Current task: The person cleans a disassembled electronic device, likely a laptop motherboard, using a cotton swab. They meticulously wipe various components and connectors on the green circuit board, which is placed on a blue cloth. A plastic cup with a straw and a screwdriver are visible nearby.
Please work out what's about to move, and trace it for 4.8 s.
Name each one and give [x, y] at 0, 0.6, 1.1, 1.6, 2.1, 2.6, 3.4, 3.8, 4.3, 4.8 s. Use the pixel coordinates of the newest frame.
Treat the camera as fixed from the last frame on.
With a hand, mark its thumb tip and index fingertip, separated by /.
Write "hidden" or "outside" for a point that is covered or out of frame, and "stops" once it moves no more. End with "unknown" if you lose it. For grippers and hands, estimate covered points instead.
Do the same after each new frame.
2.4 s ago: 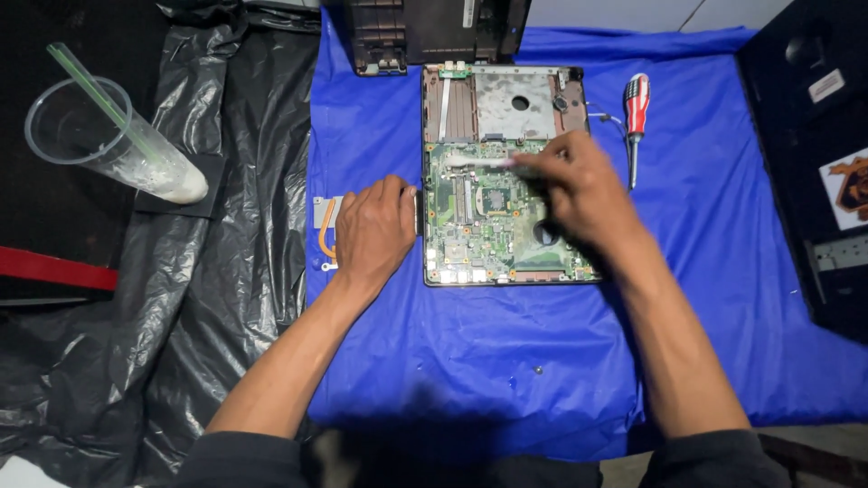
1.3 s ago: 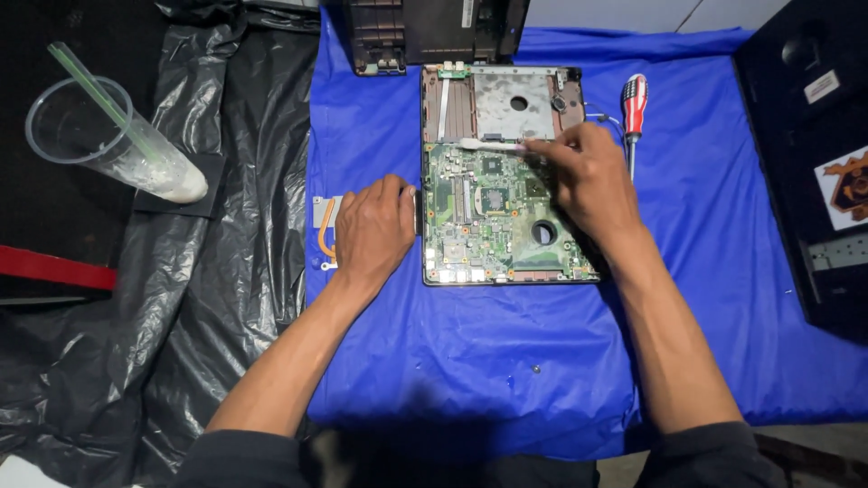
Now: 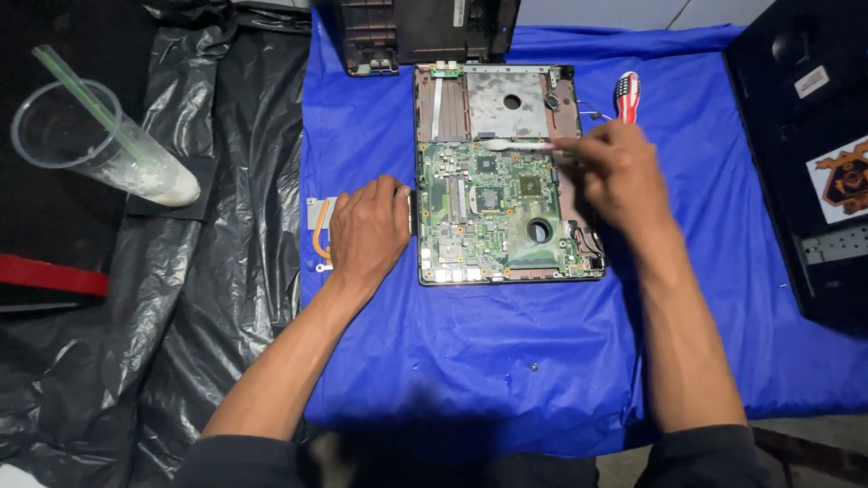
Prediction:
white and pink toothbrush: [549, 145] [595, 166] [607, 159] [591, 149] [559, 156] [542, 142] [511, 144] [504, 170] [520, 158] [525, 190]
right hand: [584, 159]/[559, 149] [617, 162]/[606, 150] [610, 173]/[607, 164] [597, 160]/[601, 150] [570, 164]/[567, 154] [567, 159]/[550, 152] [549, 162]/[517, 147] [546, 174]/[511, 163] [554, 173]/[522, 164] [559, 190]/[535, 186]

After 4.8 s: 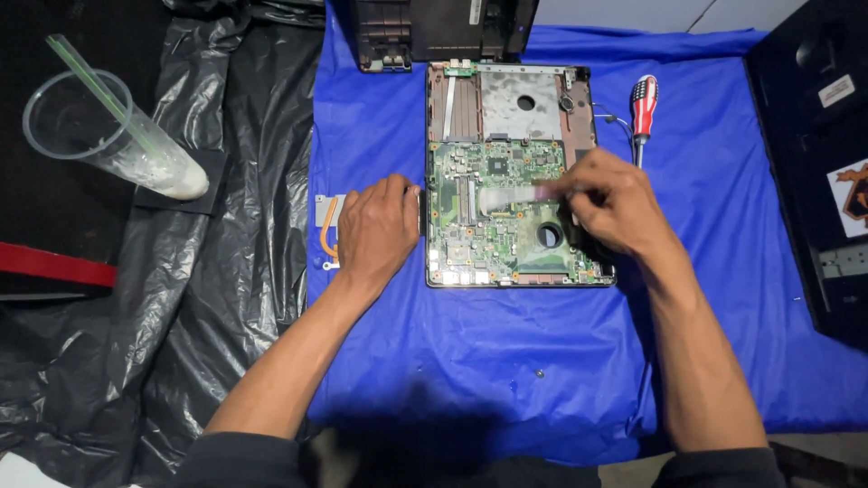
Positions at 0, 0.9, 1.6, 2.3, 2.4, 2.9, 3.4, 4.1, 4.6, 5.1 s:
white and pink toothbrush: [537, 192] [536, 217] [539, 231] [526, 230] [524, 216] [511, 229] [512, 234] [488, 241] [481, 228] [496, 206]
right hand: [572, 193]/[548, 188] [561, 216]/[541, 219] [533, 202]/[563, 214] [520, 197]/[549, 208] [523, 183]/[552, 198] [513, 195]/[541, 208] [512, 200]/[538, 217] [483, 211]/[511, 225] [479, 198]/[511, 213] [490, 183]/[520, 187]

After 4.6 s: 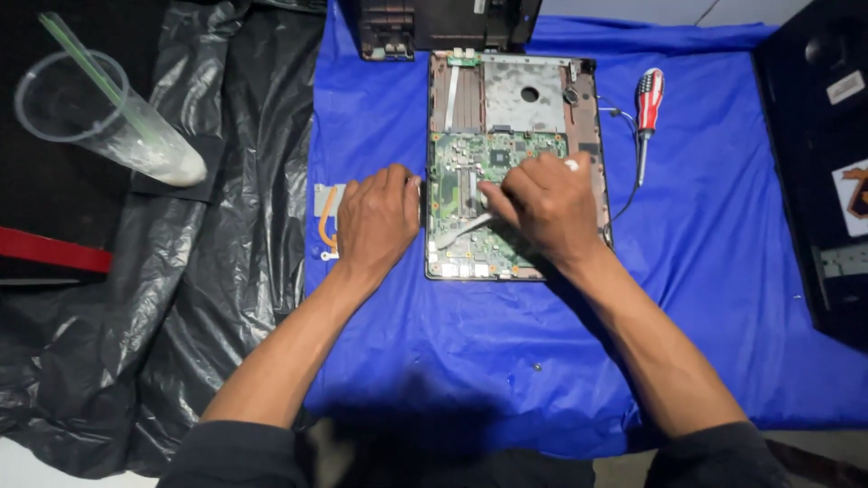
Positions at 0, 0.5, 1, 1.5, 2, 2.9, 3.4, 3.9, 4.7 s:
white and pink toothbrush: [484, 218] [500, 196] [492, 203] [512, 235] [504, 243] [506, 290] [513, 284] [560, 265] [555, 245]
right hand: [483, 188]/[516, 204] [495, 173]/[524, 178] [481, 190]/[515, 189] [547, 242]/[532, 244] [549, 256]/[518, 245] [502, 330]/[512, 292] [503, 324]/[519, 287] [586, 295]/[562, 269] [594, 273]/[564, 244]

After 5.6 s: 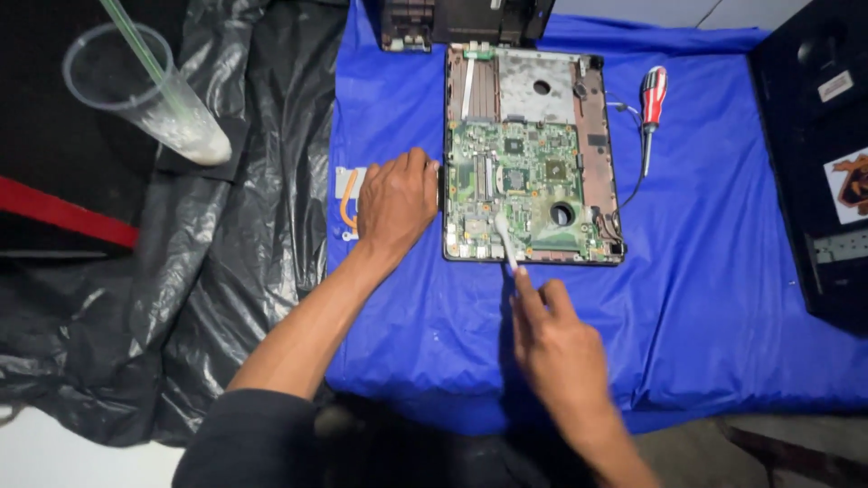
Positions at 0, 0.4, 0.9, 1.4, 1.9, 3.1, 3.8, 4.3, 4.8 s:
white and pink toothbrush: [513, 260] [541, 242] [499, 282] [489, 276] [481, 270] [463, 277] [550, 151] [543, 161] [611, 127]
heatsink with copper pipe: [347, 206] [347, 206] [347, 206] [347, 206] [347, 206] [347, 206] [448, 165] [518, 183] [411, 174]
left hand: [432, 166]/[423, 176] [437, 165]/[423, 171] [431, 165]/[423, 174] [430, 164]/[421, 175] [431, 165]/[422, 176] [436, 167]/[422, 173] [414, 123]/[428, 125] [452, 140]/[463, 142] [387, 127]/[371, 132]
right hand: [517, 310]/[522, 271] [587, 259]/[551, 237] [528, 340]/[513, 286] [471, 315]/[494, 279] [467, 316]/[487, 278] [454, 328]/[467, 286] [573, 155]/[557, 146] [557, 176]/[550, 166] [614, 154]/[628, 155]

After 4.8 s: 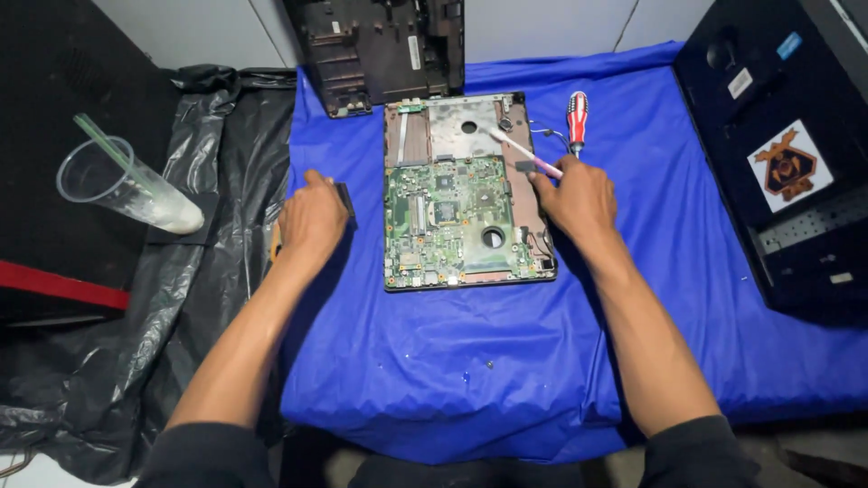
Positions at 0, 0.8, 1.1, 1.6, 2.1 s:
white and pink toothbrush: [529, 155] [526, 171] [535, 153] [591, 159] [578, 159]
left hand: [328, 184]/[319, 189] [378, 194]/[368, 188] [400, 207]/[387, 193] [546, 308]/[551, 242] [522, 297]/[518, 248]
right hand: [535, 178]/[554, 177] [541, 186]/[541, 187] [538, 178]/[541, 183] [547, 161]/[548, 168] [517, 171]/[532, 163]

